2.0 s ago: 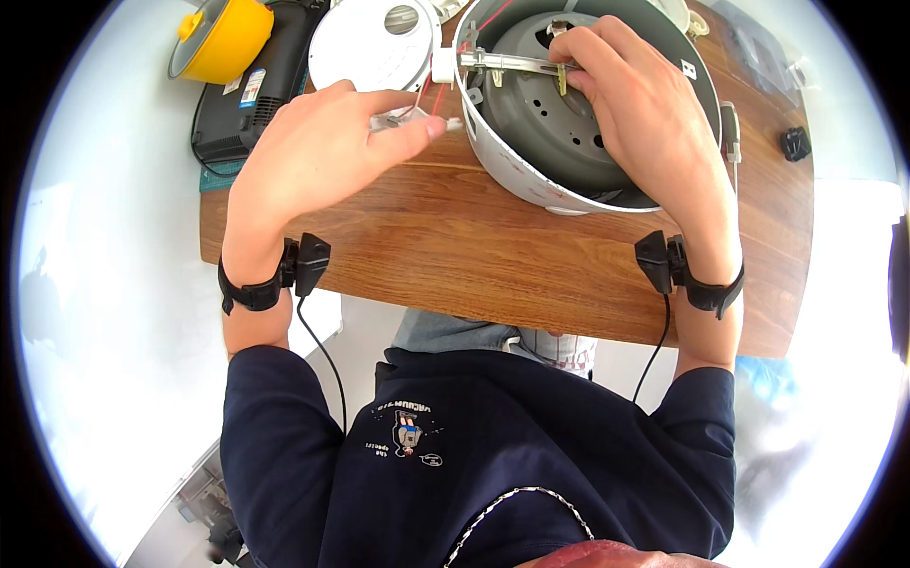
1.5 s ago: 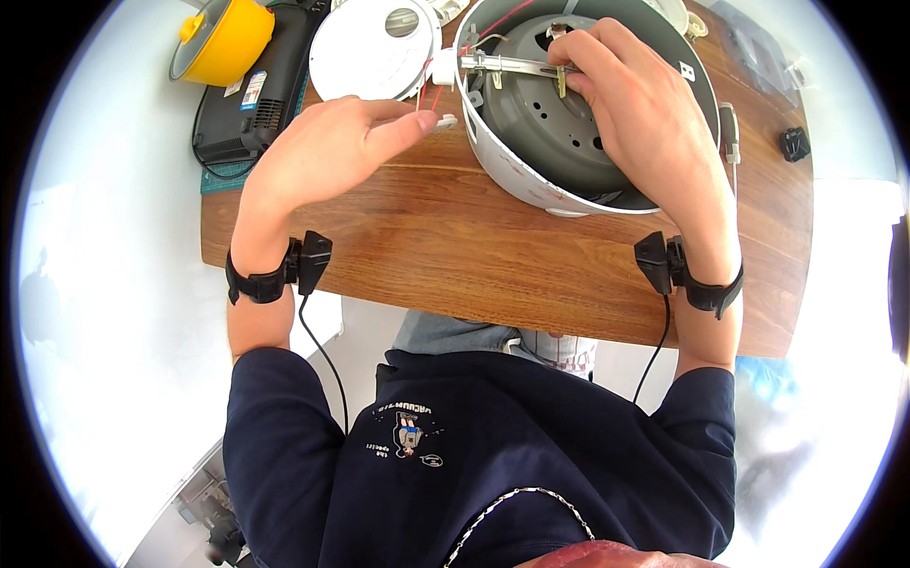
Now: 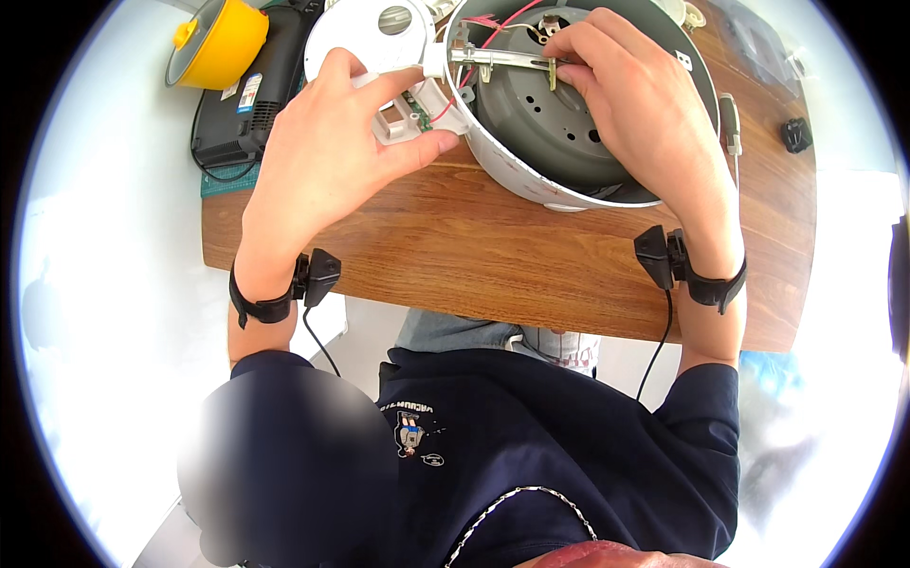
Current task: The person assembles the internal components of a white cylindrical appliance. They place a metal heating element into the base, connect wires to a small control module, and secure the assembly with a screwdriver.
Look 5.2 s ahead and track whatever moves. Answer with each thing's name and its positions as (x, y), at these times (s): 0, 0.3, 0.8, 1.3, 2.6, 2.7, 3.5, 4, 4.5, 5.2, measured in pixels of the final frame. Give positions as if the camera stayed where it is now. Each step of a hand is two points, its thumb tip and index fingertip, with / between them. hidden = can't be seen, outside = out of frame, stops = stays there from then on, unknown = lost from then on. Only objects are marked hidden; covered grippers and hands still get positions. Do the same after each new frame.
white plastic control panel: (415, 112) (418, 97) (430, 81) (417, 71) (424, 86) (423, 86) (416, 87) (427, 80) (428, 70) (421, 73)
left hand: (440, 145)/(410, 76) (439, 132)/(418, 20) (475, 140)/(420, 8) (387, 90)/(397, 4) (396, 100)/(414, 18) (392, 98)/(411, 19) (378, 93)/(399, 14) (409, 89)/(419, 11) (438, 76)/outside (343, 109)/outside
right hand: (578, 67)/(574, 53) (574, 65)/(570, 50) (580, 66)/(589, 58) (575, 70)/(584, 64) (572, 72)/(580, 63) (572, 72)/(581, 63) (579, 71)/outside (579, 70)/outside (573, 66)/outside (575, 68)/outside

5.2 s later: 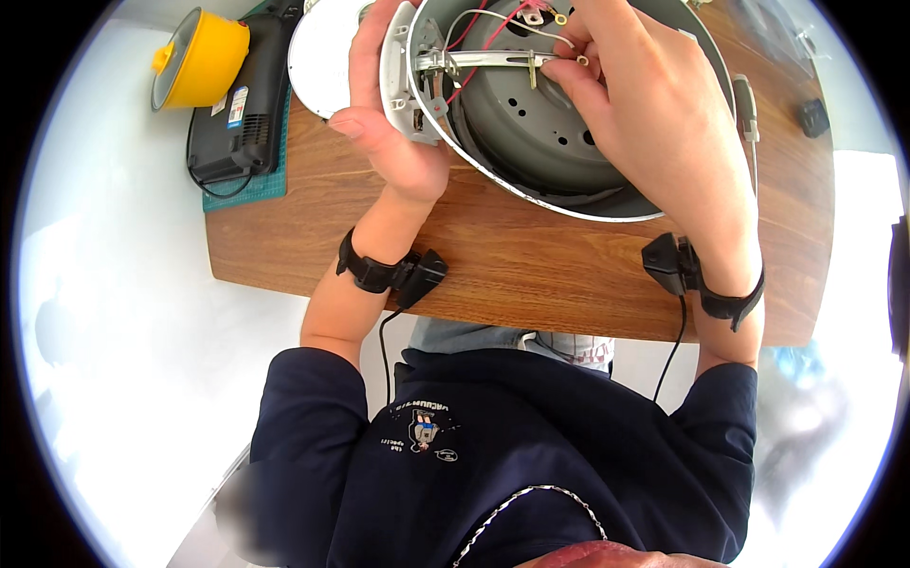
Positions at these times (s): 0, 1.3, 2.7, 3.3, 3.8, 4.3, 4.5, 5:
white cylindrical cooker body: (573, 92) (573, 92) (573, 113) (570, 110) (568, 84) stops
white plastic control panel: (401, 78) (408, 72) (380, 74) (386, 79) (409, 85) (420, 79) (426, 80) (454, 76)
metal switch lever with white button: (481, 58) (485, 56) (478, 55) (479, 58) (490, 59) (500, 57) (501, 56) (475, 57)
left hand: (315, 133)/outside (465, 116)/(387, 13) (439, 81)/(364, 20) (440, 82)/(377, 19) (452, 78)/(408, 16) (455, 73)/(420, 12) (456, 73)/(421, 12) (472, 75)/(441, 10)
right hand: (572, 59)/outside (571, 58)/outside (549, 87)/(540, 6) (552, 76)/outside (558, 67)/outside (571, 77)/(529, 11) (578, 70)/(540, 6) (499, 23)/outside

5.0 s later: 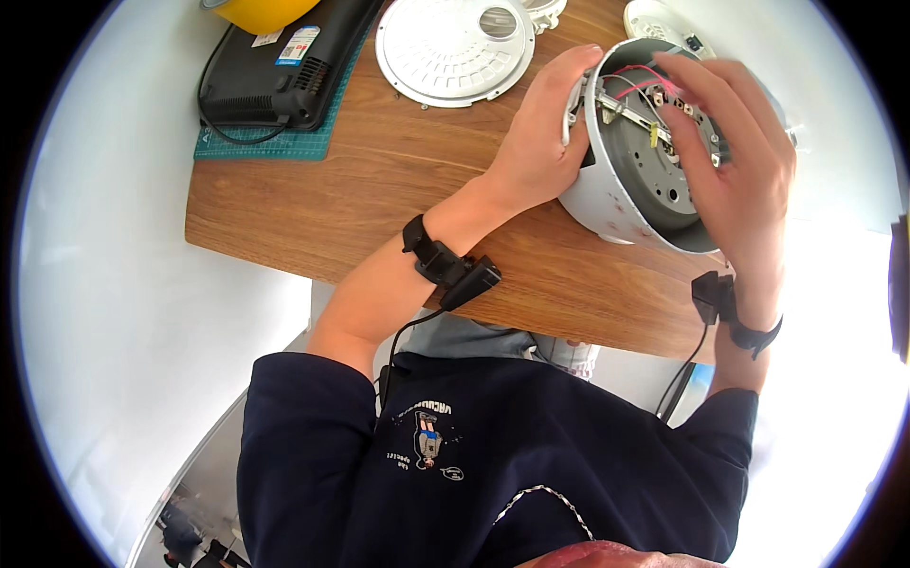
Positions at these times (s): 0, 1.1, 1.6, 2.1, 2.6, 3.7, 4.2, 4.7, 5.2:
white plastic control panel: (574, 108) (591, 121) (589, 120) (594, 124) (594, 125) (571, 108) (577, 137) hidden hidden
round silver inner lid plate: (455, 43) (470, 42) outside outside outside stops
left hand: (582, 112)/(597, 56) (600, 122)/(606, 54) (600, 123)/(607, 54) (600, 124)/(608, 56) (603, 123)/(610, 56) (584, 104)/(592, 51) (589, 126)/(601, 109) (604, 126)/(612, 116) (602, 129)/(610, 121)
right hand: (676, 109)/(665, 63) (527, 1)/outside outside outside outside (692, 49)/(682, 28) (486, 69)/(482, 64) (445, 107)/(428, 100) (440, 109)/(431, 106)

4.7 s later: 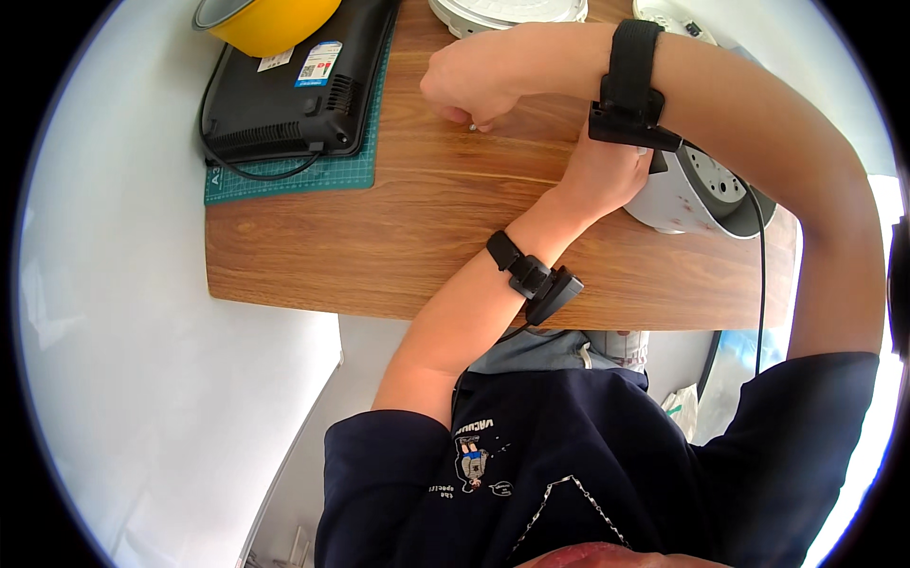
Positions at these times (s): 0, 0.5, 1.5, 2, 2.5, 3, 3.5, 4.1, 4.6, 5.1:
white cylindrical cooker body: (700, 182) (700, 182) (713, 146) stops
white plastic control panel: hidden hidden (619, 109) (582, 106) (589, 101) stops
red and white handled screwdriver: hidden hidden hidden (747, 186) (747, 186) (750, 178) (798, 210) (812, 231) stops
left hand: (646, 129)/(651, 119) (645, 132)/(651, 124) (628, 111)/(636, 60) (605, 110)/(594, 48) (615, 109)/(595, 47) (612, 111)/(600, 49) (616, 110)/(597, 49) stops

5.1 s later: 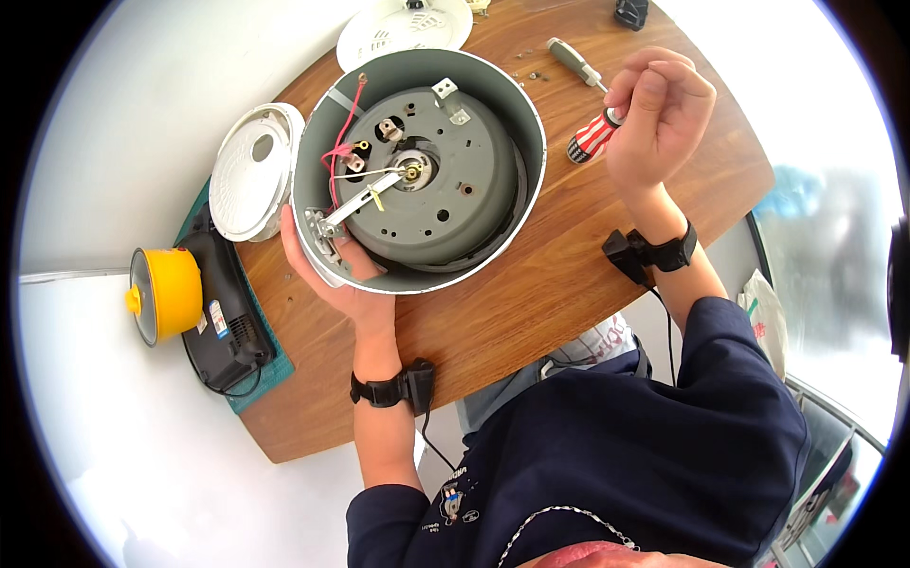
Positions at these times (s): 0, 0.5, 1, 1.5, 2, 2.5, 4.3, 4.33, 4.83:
red and white handled screwdriver: (601, 128) (588, 132) (582, 130) (570, 133) (564, 130) (544, 131) (547, 110) (549, 107) (554, 102)
right hand: (646, 74)/(656, 65) (648, 76)/(659, 70) (648, 77)/(656, 69) (632, 73)/(636, 64) (636, 72)/(628, 66) (627, 69)/(611, 64) (580, 47)/(571, 38) (581, 48)/(572, 40) (574, 52)/(574, 42)

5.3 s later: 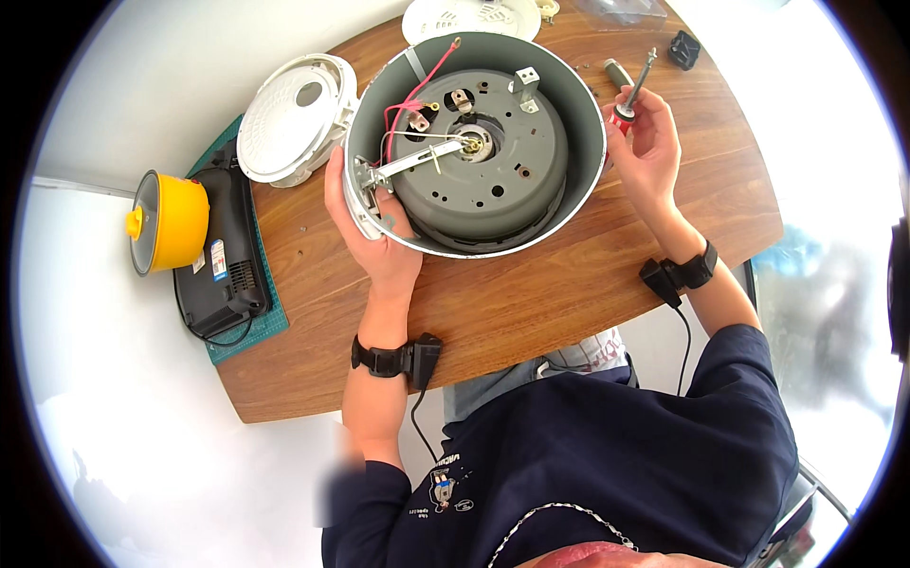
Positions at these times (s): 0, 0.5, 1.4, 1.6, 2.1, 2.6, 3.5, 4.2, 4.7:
small silver screw: (654, 51) (671, 40) (401, 205) (398, 204) (382, 213) stops
red and white handled screwdriver: (623, 116) (642, 123) (517, 191) (503, 191) (493, 194) (488, 194) (473, 186) (479, 184) (480, 187)
left hand: (382, 186)/(334, 148) (383, 187)/(337, 145) (380, 194)/(332, 156) (393, 188)/(335, 154) (408, 187)/(336, 154) stops
right hand: (606, 122)/(624, 92) (632, 122)/(643, 83) (565, 194)/(529, 169) (557, 194)/(519, 169) (529, 205)/(494, 176) (524, 204)/(488, 175) (515, 197)/(470, 173) (532, 205)/(473, 179) (535, 199)/(499, 178)

